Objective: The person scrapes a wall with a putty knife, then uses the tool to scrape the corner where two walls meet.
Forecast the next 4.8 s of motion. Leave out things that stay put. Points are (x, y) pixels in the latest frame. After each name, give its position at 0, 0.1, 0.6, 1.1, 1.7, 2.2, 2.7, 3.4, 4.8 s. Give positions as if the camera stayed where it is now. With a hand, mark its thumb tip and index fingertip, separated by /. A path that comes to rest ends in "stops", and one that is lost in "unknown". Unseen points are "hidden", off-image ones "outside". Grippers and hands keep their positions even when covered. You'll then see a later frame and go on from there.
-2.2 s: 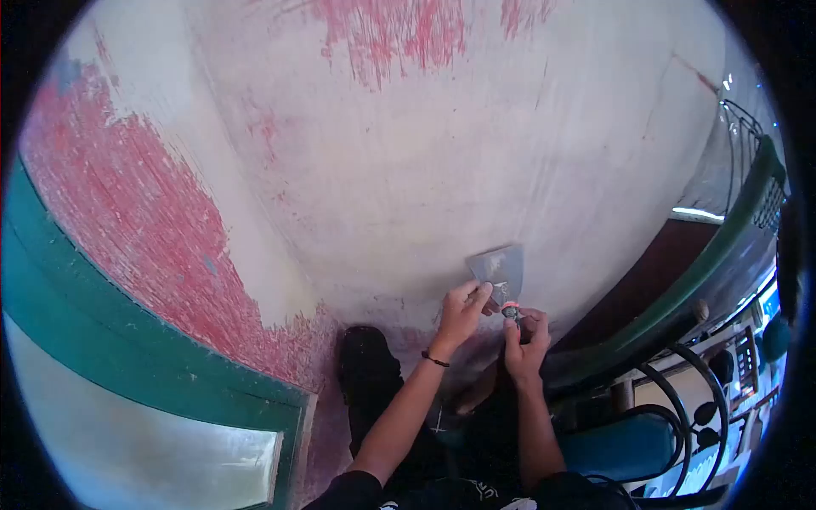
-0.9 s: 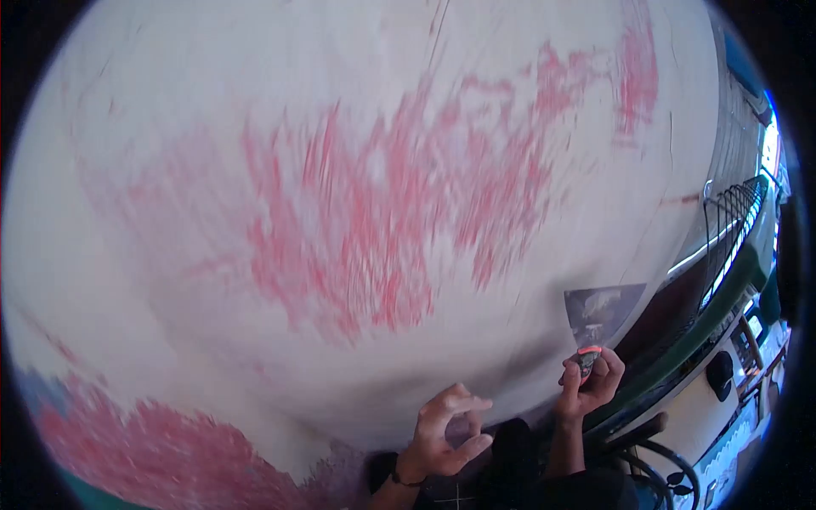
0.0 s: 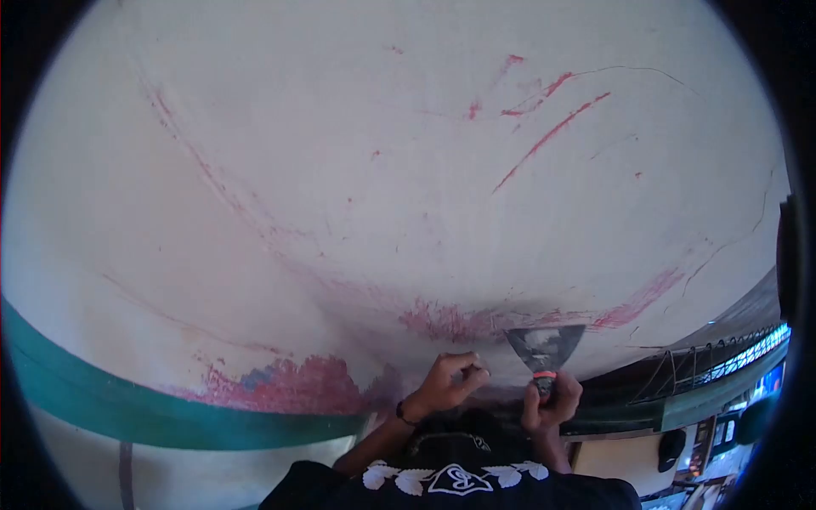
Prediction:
metal putty knife with black and orange handle: (544, 357) (532, 355) (451, 374) (376, 405) (331, 378) (329, 375) (326, 380) (324, 381) (332, 380)
left hand: (485, 376)/(481, 373) (484, 373)/(482, 368) (442, 373)/(444, 365) (367, 402)/(374, 403) (325, 374)/(335, 380) (318, 372)/(325, 373) (317, 375)/(318, 373) (313, 378)/(318, 378) (322, 374)/(329, 381)
right hand: (531, 389)/(560, 374) (520, 387)/(548, 368) (474, 400)/(475, 377) (401, 413)/(395, 405) (351, 394)/(339, 370) (355, 393)/(341, 369) (350, 395)/(336, 370) (348, 397)/(334, 372) (355, 396)/(342, 370)

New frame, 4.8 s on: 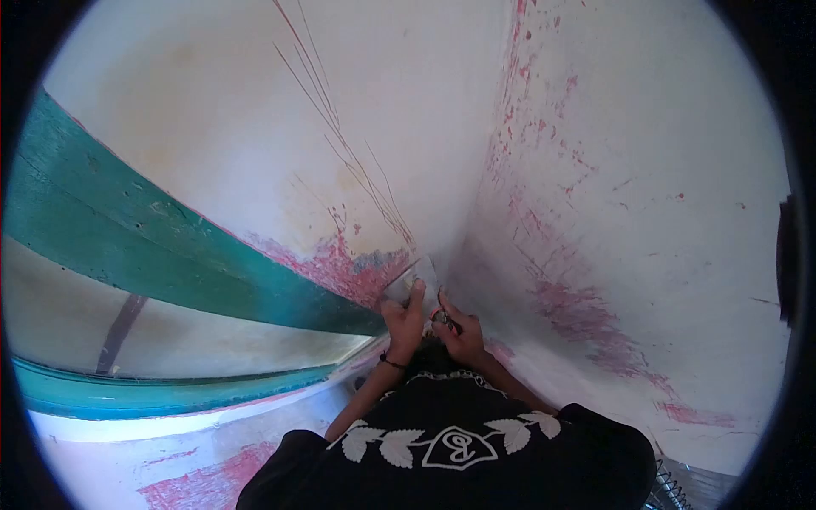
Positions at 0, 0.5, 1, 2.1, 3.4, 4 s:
left hand: (420, 281)/(420, 291) (418, 278)/(422, 296) (419, 282)/(423, 291) (416, 286)/(419, 294) (415, 284)/(424, 278) (412, 272)/(423, 266)

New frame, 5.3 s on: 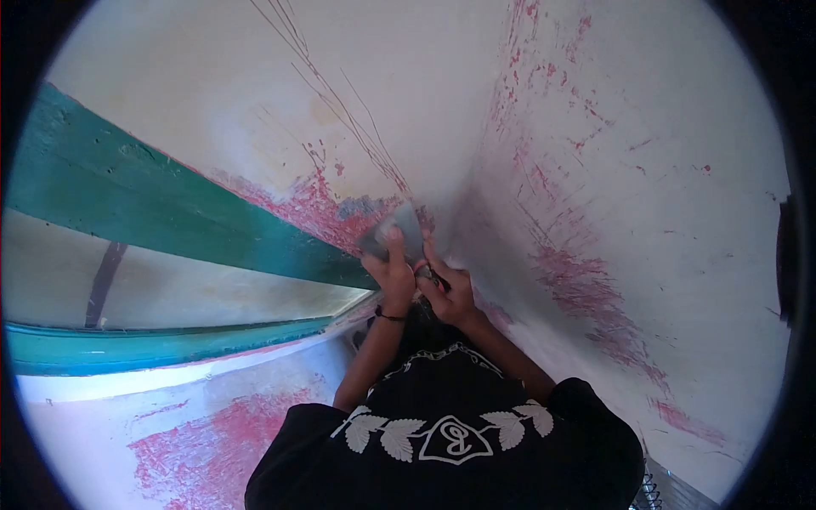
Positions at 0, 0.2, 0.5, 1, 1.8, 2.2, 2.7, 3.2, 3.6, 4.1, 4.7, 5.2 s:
metal putty knife with black and orange handle: (405, 242) (402, 241) (406, 242) (409, 247) (413, 239) (411, 233) (413, 233) (414, 243) (412, 251) (405, 221) (409, 232) (411, 238)
left hand: (396, 224)/(401, 219) (392, 228)/(396, 225) (398, 229)/(405, 228) (391, 235)/(401, 233) (405, 224)/(406, 221) (403, 220)/(401, 216) (408, 218)/(411, 215) (402, 227)/(403, 224) (400, 235)/(400, 234) (396, 207)/(395, 204) (403, 220)/(414, 216) (397, 221)/(408, 218)
right hand: (422, 273)/(429, 234) (422, 278)/(425, 242) (426, 283)/(429, 246) (429, 284)/(434, 247) (431, 277)/(434, 240) (432, 271)/(435, 232) (433, 274)/(434, 234) (434, 285)/(437, 247) (432, 288)/(436, 252) (428, 258)/(430, 217) (432, 274)/(435, 238) (436, 279)/(436, 245)

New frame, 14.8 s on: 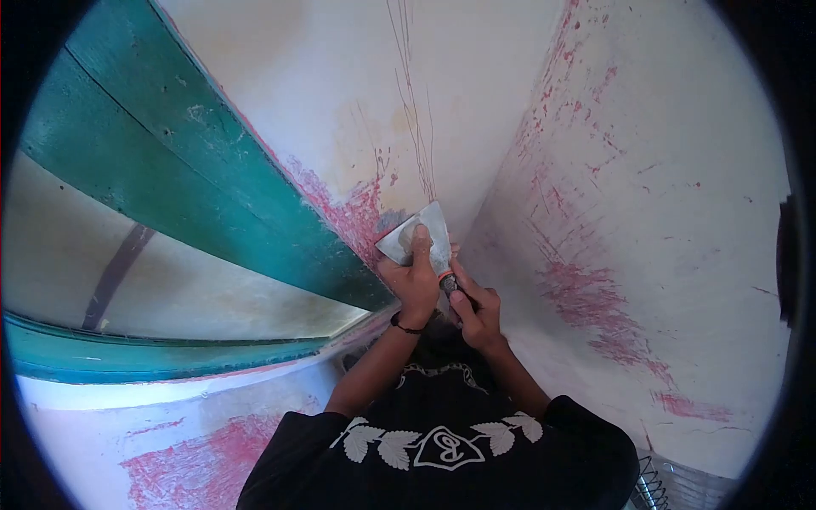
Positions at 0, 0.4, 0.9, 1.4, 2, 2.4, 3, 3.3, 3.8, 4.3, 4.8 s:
metal putty knife with black and orange handle: (430, 245) (434, 243) (437, 243) (435, 240) (438, 234) (440, 236) (441, 234) (443, 221) (440, 242) (430, 256) (420, 241)
left hand: (423, 226)/(435, 227) (423, 224)/(438, 228) (430, 224)/(444, 228) (426, 223)/(441, 230) (430, 216)/(440, 220) (431, 218)/(442, 222) (431, 217)/(443, 220) (432, 205)/(445, 209) (431, 219)/(442, 223) (418, 238)/(432, 235) (408, 229)/(424, 228)
right hand: (457, 291)/(454, 261) (456, 290)/(453, 259) (463, 290)/(461, 258) (459, 290)/(456, 259) (466, 282)/(461, 252) (468, 285)/(463, 254) (474, 283)/(466, 252) (475, 271)/(469, 238) (470, 286)/(464, 256) (457, 298)/(455, 266) (449, 289)/(446, 259)

